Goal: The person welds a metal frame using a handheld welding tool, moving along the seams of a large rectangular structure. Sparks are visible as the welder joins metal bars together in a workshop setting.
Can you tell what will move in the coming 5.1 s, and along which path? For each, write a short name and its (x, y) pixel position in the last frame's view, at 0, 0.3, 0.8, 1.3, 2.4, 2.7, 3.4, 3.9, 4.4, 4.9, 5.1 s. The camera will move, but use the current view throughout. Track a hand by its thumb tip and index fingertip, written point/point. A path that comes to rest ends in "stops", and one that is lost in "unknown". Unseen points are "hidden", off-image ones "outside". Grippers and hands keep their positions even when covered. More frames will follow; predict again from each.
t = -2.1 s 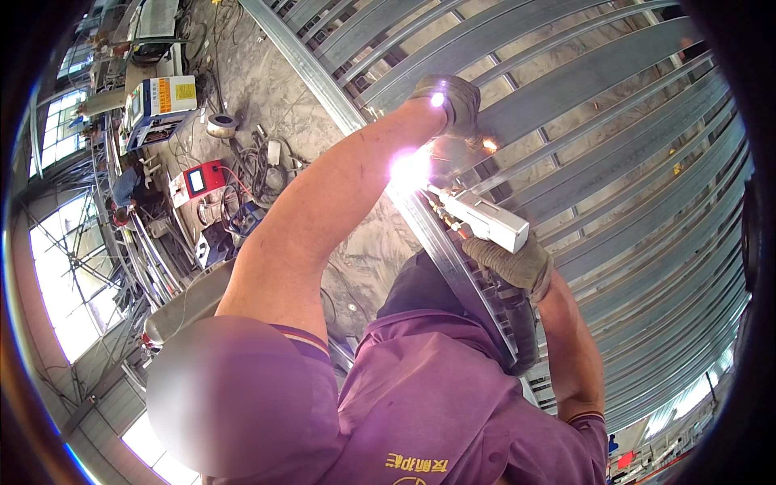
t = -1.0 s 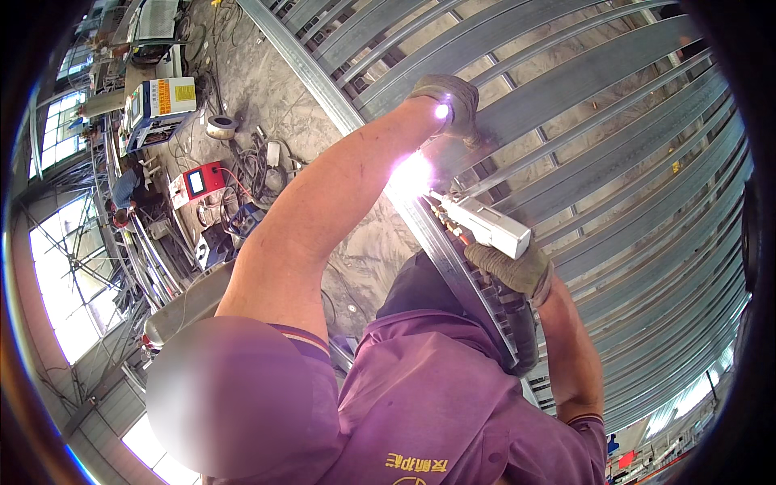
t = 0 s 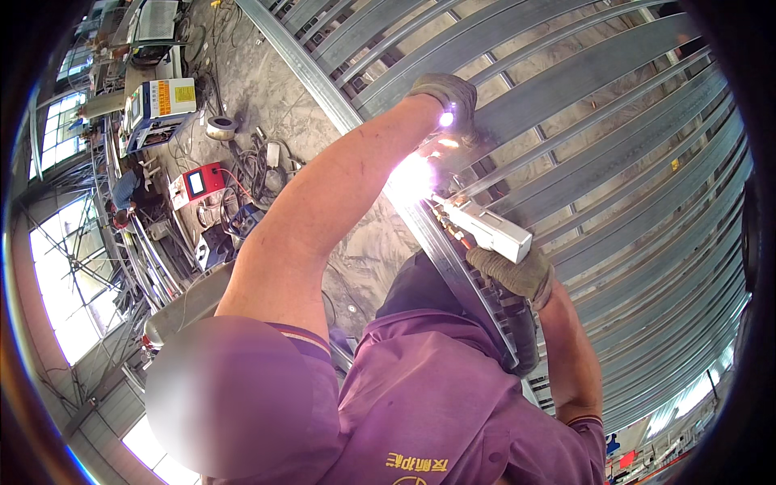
white handheld laser welding gun: (491, 230) (491, 233) (493, 235) (494, 239) (512, 229) (487, 210) (484, 209) (482, 212) (484, 214) stops
left hand: (473, 138)/(451, 116) (470, 139)/(452, 118) (472, 141)/(450, 116) (471, 141)/(453, 111) (421, 61)/(396, 51) (356, 73)/(317, 69) (363, 72)/(321, 69) stops
right hand: (472, 255)/(475, 234) (470, 259)/(474, 233) (472, 261)/(476, 235) (475, 264)/(475, 238) (492, 264)/(490, 234) (467, 239)/(466, 214) (466, 242)/(462, 222) stops

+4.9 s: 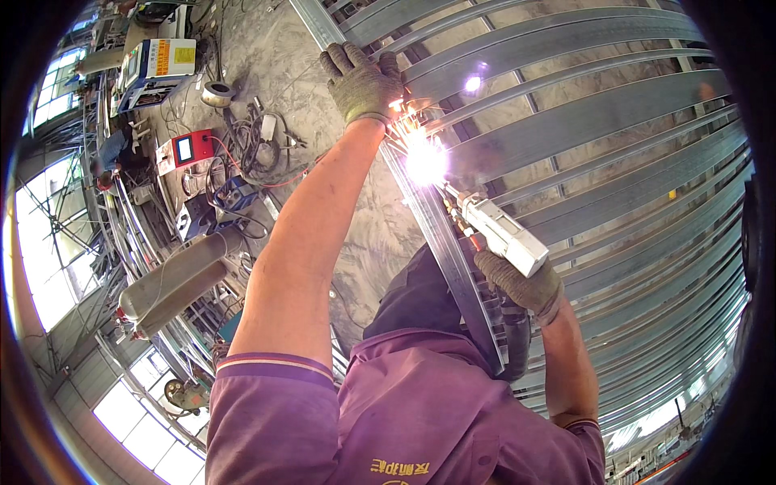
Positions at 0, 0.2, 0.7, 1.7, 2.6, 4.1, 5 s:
white handheld laser welding gun: (502, 234) (502, 235) (503, 237) (506, 246) (507, 253) (512, 263) (529, 276)
right hand: (480, 262)/(480, 231) (480, 263)/(481, 233) (481, 266)/(481, 238) (484, 272)/(484, 247) (483, 281)/(485, 250) (488, 293)/(490, 264) (501, 304)/(506, 278)

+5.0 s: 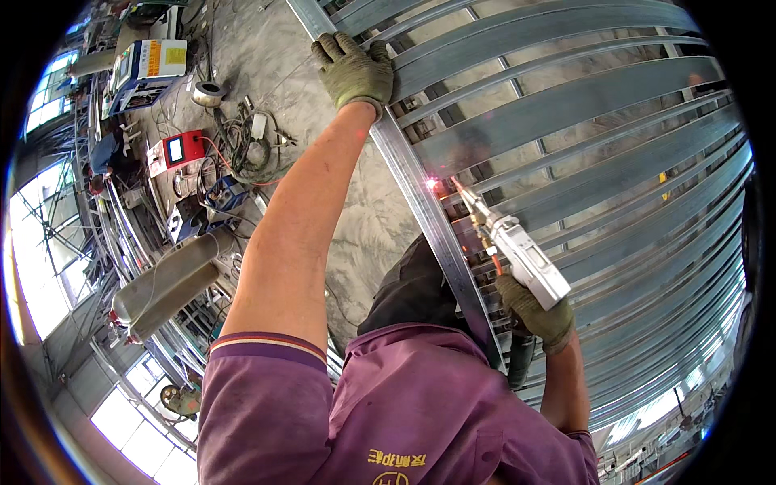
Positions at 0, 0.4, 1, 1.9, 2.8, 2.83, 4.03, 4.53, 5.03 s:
white handheld laser welding gun: (525, 257) (533, 271) (517, 282) (529, 274) (527, 275) (525, 273) (523, 292) (556, 264) (512, 189)
left hand: (381, 43)/(335, 32) (380, 44)/(336, 34) (383, 44)/(334, 34) (390, 53)/(344, 36) (449, 55)/(429, 45) (460, 60)/(436, 52) (488, 96)/(458, 91) (483, 98)/(464, 91) (481, 101)/(461, 95)
right hand: (497, 286)/(501, 260) (507, 298)/(513, 278) (488, 308)/(496, 291) (501, 271)/(516, 268) (499, 270)/(511, 268) (498, 270)/(509, 268) (499, 281)/(503, 280) (529, 290)/(532, 281) (494, 219)/(494, 195)

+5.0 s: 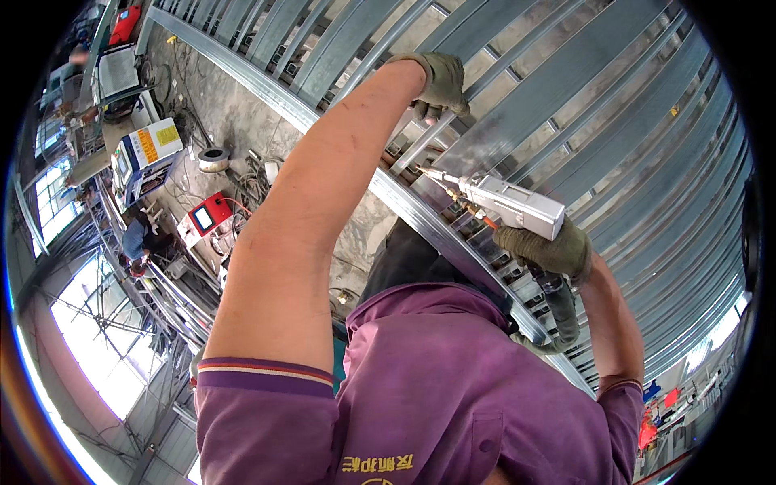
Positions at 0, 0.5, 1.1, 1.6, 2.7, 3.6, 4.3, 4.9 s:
white handheld laser welding gun: (510, 204) (499, 209) (490, 216) (491, 219) (495, 224) (498, 227) (499, 230) (524, 229)
right hand: (498, 242)/(496, 210) (491, 242)/(488, 217) (483, 251)/(481, 224) (480, 253)/(479, 228) (484, 255)/(483, 230) (484, 260)/(485, 233) (487, 260)/(487, 235) (506, 264)/(508, 236)

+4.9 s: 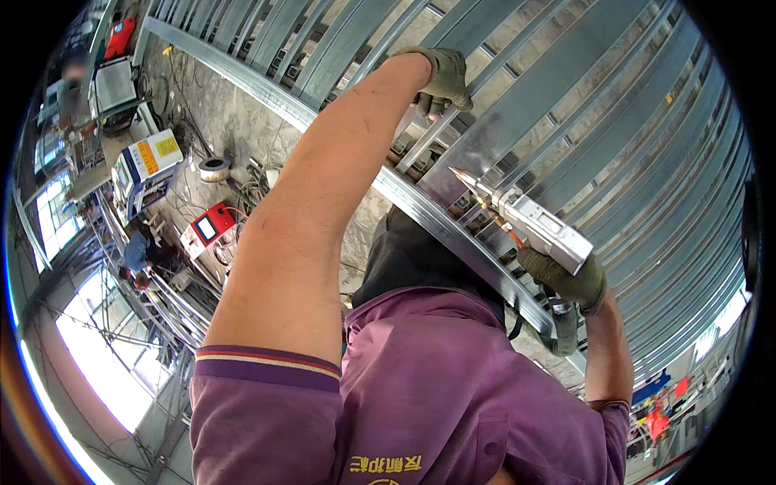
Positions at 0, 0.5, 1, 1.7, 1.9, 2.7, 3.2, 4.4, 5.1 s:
white handheld laser welding gun: (540, 228) (499, 201) (490, 200) (482, 205) (481, 204) (485, 208) (487, 209) (493, 225) (492, 209)
left hand: (466, 111)/(442, 108) (467, 111)/(450, 110) (471, 115)/(451, 113) (472, 111)/(453, 112) (473, 112)/(453, 113) (471, 109)/(450, 110) (469, 113)/(448, 115) (433, 69)/(407, 57) (431, 81)/(407, 69)
right hand: (524, 264)/(523, 236) (484, 240)/(485, 210) (477, 236)/(478, 209) (471, 240)/(474, 212) (469, 240)/(473, 212) (473, 240)/(475, 216) (474, 243)/(477, 219) (477, 260)/(481, 234) (475, 246)/(476, 219)

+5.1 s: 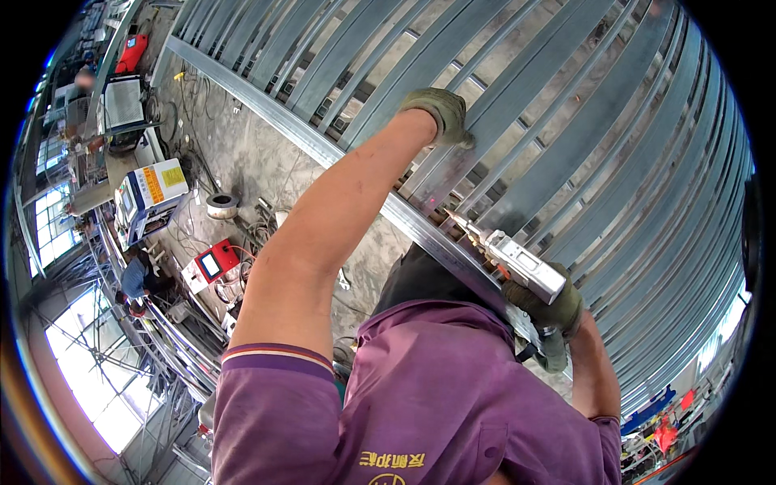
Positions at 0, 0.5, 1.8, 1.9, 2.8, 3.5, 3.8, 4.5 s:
white handheld laser welding gun: (520, 264) (512, 241) (481, 221) (480, 222) (479, 225) (481, 227) stops
right hand: (506, 297)/(506, 273) (498, 274)/(495, 251) (471, 253)/(469, 228) (471, 255)/(468, 228) (471, 257)/(467, 228) (472, 258)/(467, 230) stops

